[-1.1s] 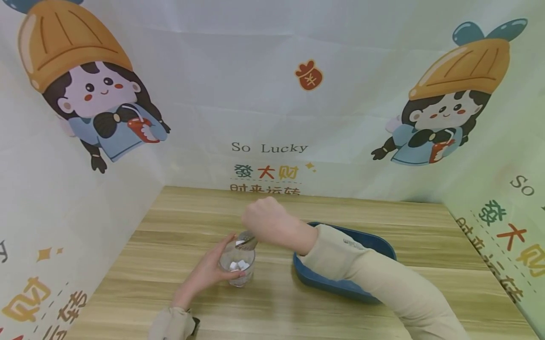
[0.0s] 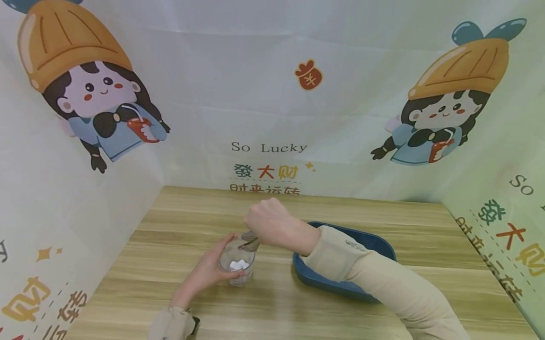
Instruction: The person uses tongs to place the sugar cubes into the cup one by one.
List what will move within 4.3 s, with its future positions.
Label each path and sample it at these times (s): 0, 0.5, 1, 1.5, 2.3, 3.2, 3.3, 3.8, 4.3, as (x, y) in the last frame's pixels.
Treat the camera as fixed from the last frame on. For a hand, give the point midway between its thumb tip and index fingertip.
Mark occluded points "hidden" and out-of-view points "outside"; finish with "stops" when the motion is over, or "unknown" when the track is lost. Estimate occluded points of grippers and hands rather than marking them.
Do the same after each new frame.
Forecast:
metal tongs: (250, 241) (259, 241) (268, 238) (285, 235) (314, 237) (366, 241) (370, 242) (383, 246) (379, 244)
right hand: (258, 222) (264, 222) (275, 230) (286, 235) (307, 236) (359, 239) (364, 240) (375, 244) (371, 243)

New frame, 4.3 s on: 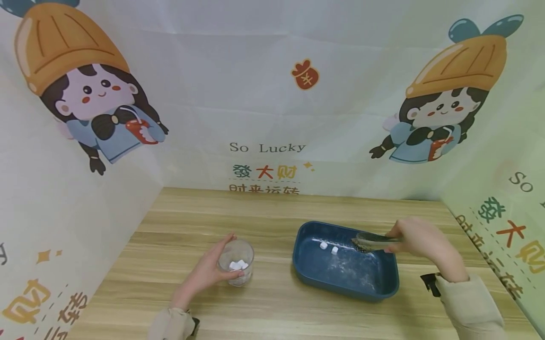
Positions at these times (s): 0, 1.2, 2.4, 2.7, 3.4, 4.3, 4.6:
metal tongs: (377, 243) (348, 243) (346, 244) (347, 244) (350, 245) (354, 238) (355, 236)
white sugar cube: (335, 250) (335, 250) hidden hidden hidden (330, 237) (328, 231)
right hand: (370, 242) (347, 235) (342, 235) (344, 235) (348, 236) stops

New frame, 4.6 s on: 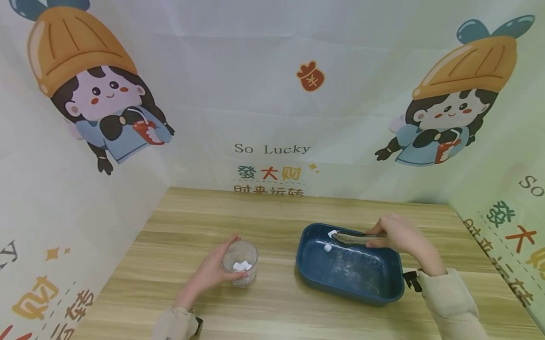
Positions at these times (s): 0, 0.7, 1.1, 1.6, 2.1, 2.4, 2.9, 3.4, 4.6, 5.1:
metal tongs: (359, 239) (366, 237) (368, 237) (361, 241) (343, 240) (332, 240) (313, 239) (293, 236) (269, 246) (271, 248)
white sugar cube: (332, 233) (335, 226) (336, 222) (327, 224) (309, 223) (298, 224) (278, 226) (258, 228) hidden hidden
right hand: (353, 236) (358, 236) (361, 237) (352, 241) (336, 241) (327, 240) (309, 239) (293, 236) (269, 243) (270, 245)

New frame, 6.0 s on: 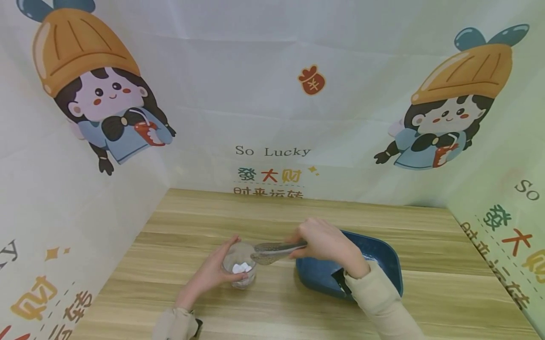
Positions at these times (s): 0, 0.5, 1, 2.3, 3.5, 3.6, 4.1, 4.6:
metal tongs: (280, 250) (294, 249) (308, 244) (342, 239) (338, 243) stops
right hand: (280, 246) (292, 246) (305, 241) (338, 234) (337, 237) stops

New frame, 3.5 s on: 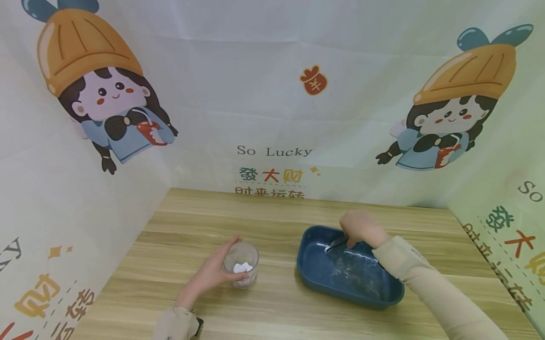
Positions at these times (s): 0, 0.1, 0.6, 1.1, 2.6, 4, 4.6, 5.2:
metal tongs: (339, 244) (339, 243) (337, 245) (338, 245) (349, 250) (351, 230) (328, 213) (297, 214)
white sugar cube: (328, 249) (328, 249) (327, 248) (327, 248) (322, 244) (317, 210) (289, 201) (262, 213)
right hand: (339, 237) (338, 238) (336, 238) (337, 238) (343, 247) (346, 230) (323, 214) (296, 214)

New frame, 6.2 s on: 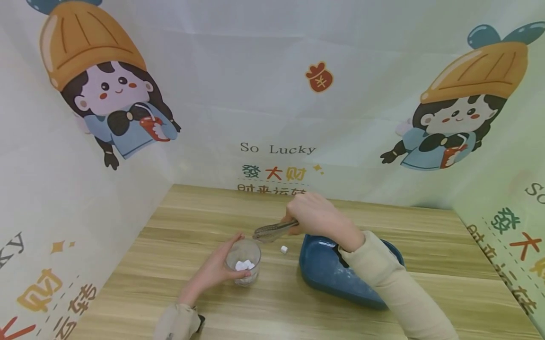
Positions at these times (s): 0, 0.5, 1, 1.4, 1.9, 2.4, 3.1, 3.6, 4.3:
metal tongs: (278, 229) (285, 233) (300, 236) (315, 240) (322, 250) (318, 284) (313, 315) stops
right hand: (279, 227) (285, 231) (298, 233) (310, 236) (321, 248) (316, 280) (311, 306) stops

